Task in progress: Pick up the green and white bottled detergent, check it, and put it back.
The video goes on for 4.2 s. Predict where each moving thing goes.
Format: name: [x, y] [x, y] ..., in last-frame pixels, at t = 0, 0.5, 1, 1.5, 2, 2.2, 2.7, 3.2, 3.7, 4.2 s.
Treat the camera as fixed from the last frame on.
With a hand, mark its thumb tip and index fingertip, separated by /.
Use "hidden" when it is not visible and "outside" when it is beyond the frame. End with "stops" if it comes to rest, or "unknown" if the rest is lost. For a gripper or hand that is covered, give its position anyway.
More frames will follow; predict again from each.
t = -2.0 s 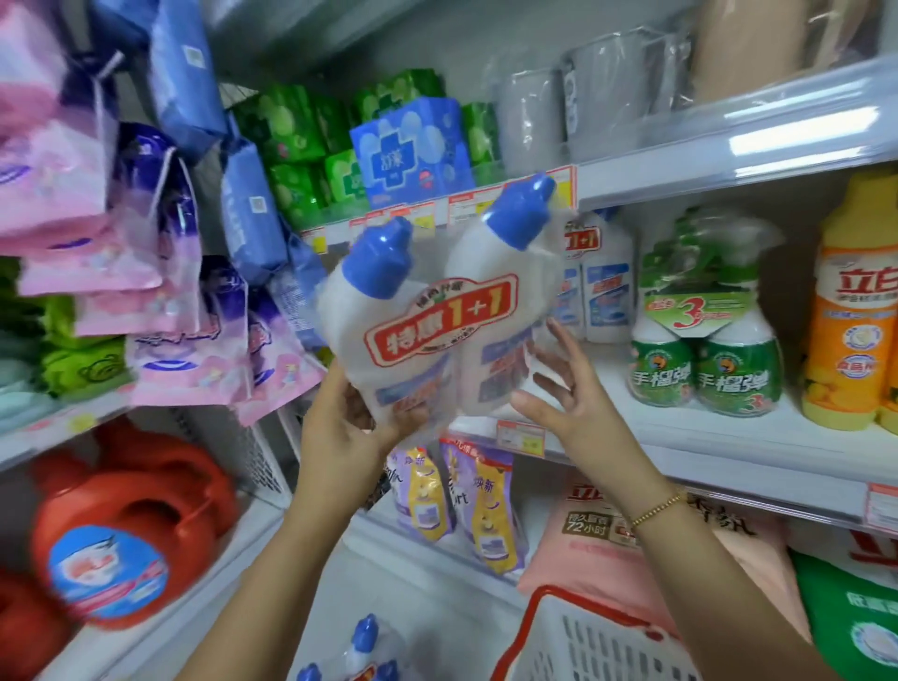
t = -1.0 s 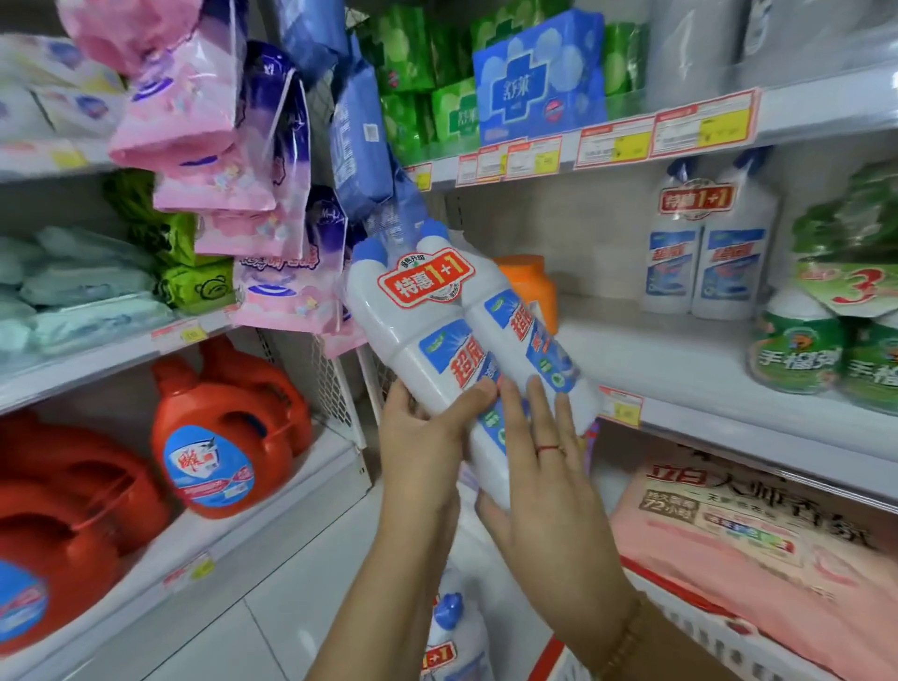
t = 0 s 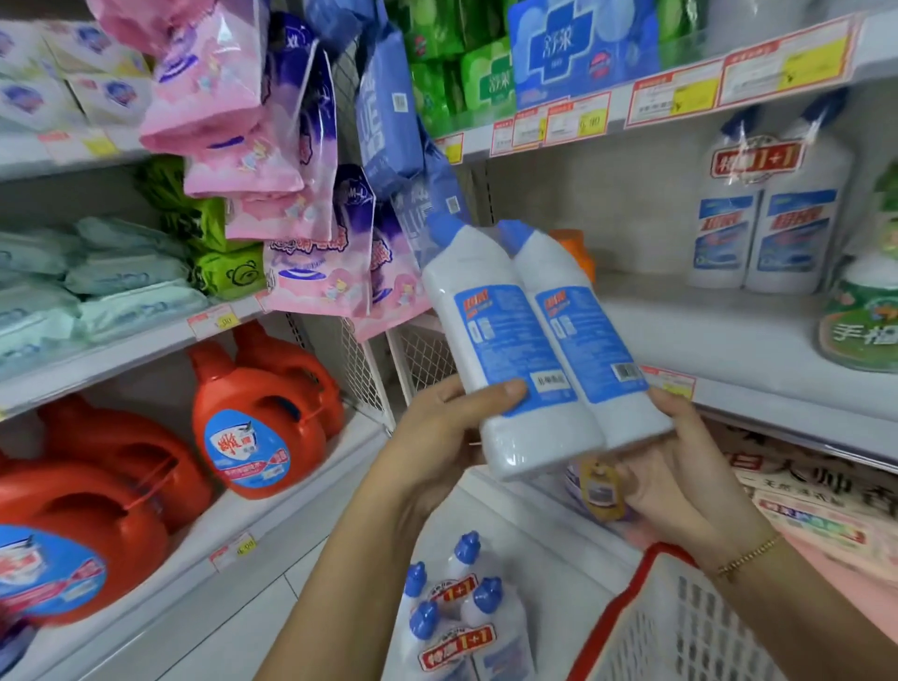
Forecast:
twin pack of white cleaner bottles with blue caps: [540, 344] [539, 375] [509, 394] [527, 425] [479, 659] outside outside outside hidden hidden
left hand: [527, 398]/[528, 379] [454, 375]/[481, 376] [575, 354]/[469, 316] [525, 365]/[502, 339] [488, 625]/[470, 566] [472, 662]/[458, 613] outside/[468, 644] outside/[456, 645] [653, 346]/[643, 358] [744, 264]/[725, 251]
right hand: [634, 385]/[579, 379] [622, 459]/[553, 403] [494, 550]/[516, 443] [525, 535]/[549, 427] [667, 597]/[632, 556] [667, 599]/[639, 568] [630, 584]/[610, 556] [625, 567]/[621, 564] [886, 334]/outside [886, 354]/outside

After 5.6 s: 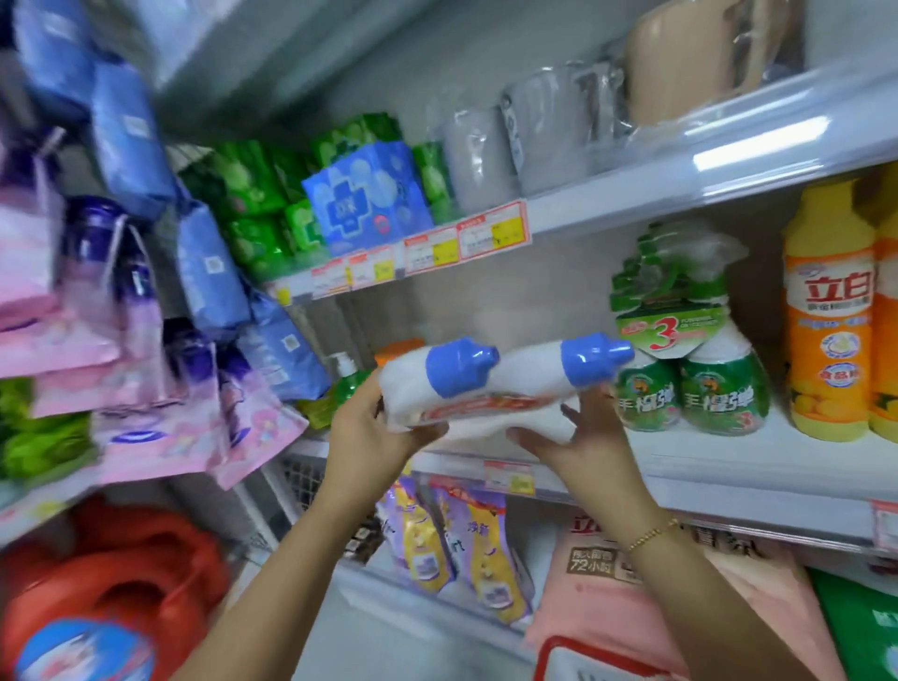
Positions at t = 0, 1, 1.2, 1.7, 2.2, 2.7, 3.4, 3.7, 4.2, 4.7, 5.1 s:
twin pack of white cleaner bottles with blue caps: [491, 393] [345, 498] [333, 464] [361, 459] [325, 561] [328, 482] [435, 455] [556, 379] [540, 380] [535, 331] [536, 323]
left hand: [443, 430]/[420, 380] [388, 543]/[356, 504] [393, 516]/[343, 482] [294, 544]/[250, 470] [278, 582]/[314, 541] [372, 486]/[342, 472] [422, 456]/[395, 411] [522, 432]/[492, 365] [499, 408]/[484, 350] [514, 358]/[494, 320] [537, 381]/[522, 358]
right hand: [499, 433]/[548, 370] outside/[427, 491] [370, 608]/[408, 478] [445, 576]/[407, 523] [455, 536]/[394, 550] [382, 637]/[381, 515] [479, 568]/[524, 414] [580, 460]/[609, 401] [649, 431]/[679, 442] [673, 444]/[723, 469] [682, 432]/[724, 464]

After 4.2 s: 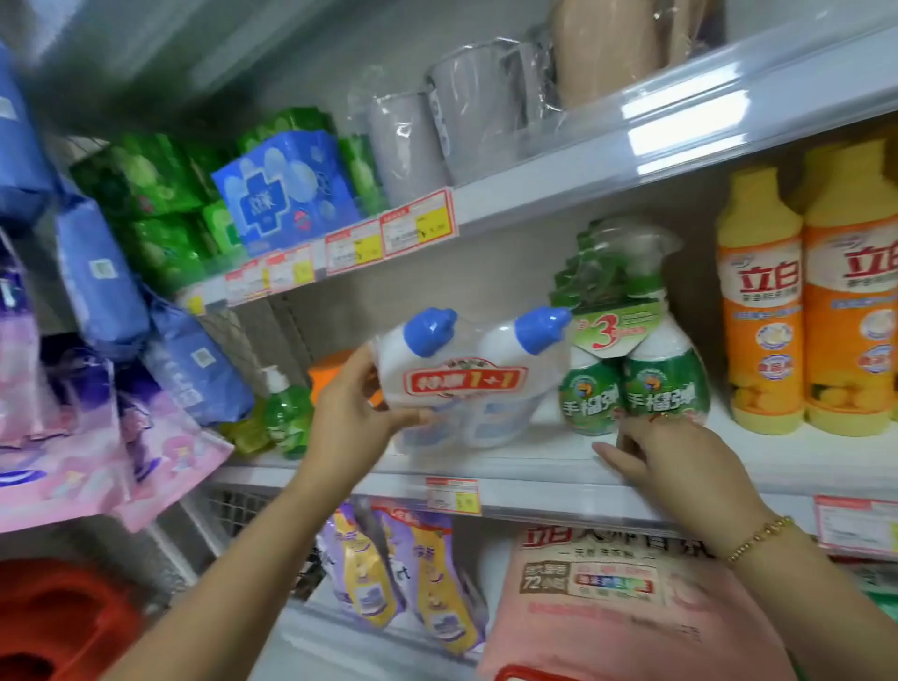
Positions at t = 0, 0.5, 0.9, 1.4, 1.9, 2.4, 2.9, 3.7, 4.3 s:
twin pack of white cleaner bottles with blue caps: outside outside outside outside outside outside outside [118, 641] [415, 368]
twin pack of white cleaner bottles with blue caps: [470, 386] [472, 334] [475, 325] [492, 298] [499, 291] [465, 325] stops
left hand: [429, 420]/[410, 355] [451, 364]/[429, 323] [479, 388]/[463, 364] [500, 355]/[473, 340] [501, 354]/[472, 349] [371, 539]/[336, 590] outside outside [380, 436]/[349, 395]
right hand: [590, 435]/[621, 444] [615, 447]/[666, 471] [623, 434]/[666, 465] [622, 431]/[666, 462] [625, 428]/[668, 462] [581, 445]/[604, 452] outside outside/[245, 652] [556, 414]/[565, 399]

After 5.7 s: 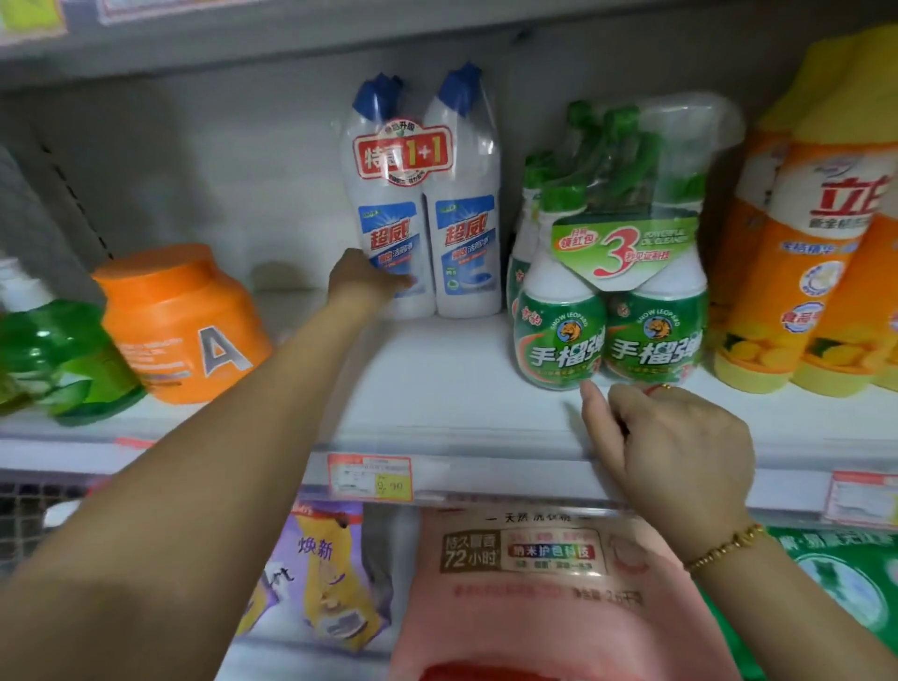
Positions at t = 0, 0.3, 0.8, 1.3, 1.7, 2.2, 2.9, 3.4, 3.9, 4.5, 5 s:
twin pack of white cleaner bottles with blue caps: [425, 204] [458, 237] [458, 237] [458, 237] [458, 237] [458, 237] [458, 237] [458, 237] [458, 237] hidden hidden
twin pack of white cleaner bottles with blue caps: outside outside outside outside hidden hidden [399, 233] [410, 216] [411, 210] [501, 16] [501, 16]
left hand: [415, 274]/[385, 261] [311, 489]/[316, 473] outside outside unknown
right hand: [594, 381]/[630, 438] [564, 409]/[594, 422] outside outside outside [550, 406]/[570, 342] [648, 408]/[694, 433] [644, 401]/[675, 422] [648, 400]/[680, 426] [447, 573]/[454, 536] outside

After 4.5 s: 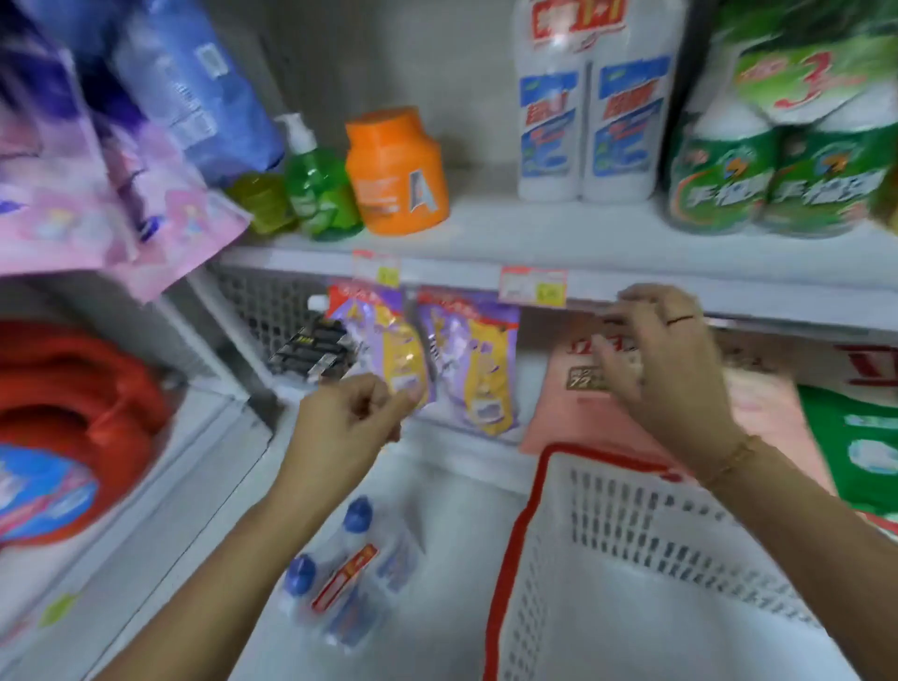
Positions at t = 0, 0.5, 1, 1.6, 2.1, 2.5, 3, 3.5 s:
twin pack of white cleaner bottles with blue caps: [348, 576] [348, 576] [341, 586] [554, 175] [596, 76] [574, 93] [576, 92] [580, 85]
left hand: [419, 390]/[382, 431] [349, 641]/[312, 607] [333, 620]/[301, 579] [504, 261]/[426, 138] [562, 117]/[532, 35] [555, 102]/[522, 69] [571, 175]/[542, 142] [571, 164]/[541, 142]
right hand: [601, 335]/[607, 317] [469, 508]/[513, 523] [450, 544]/[444, 461] [629, 240]/[659, 182] [770, 192]/[794, 189] [760, 212]/[779, 249] stops

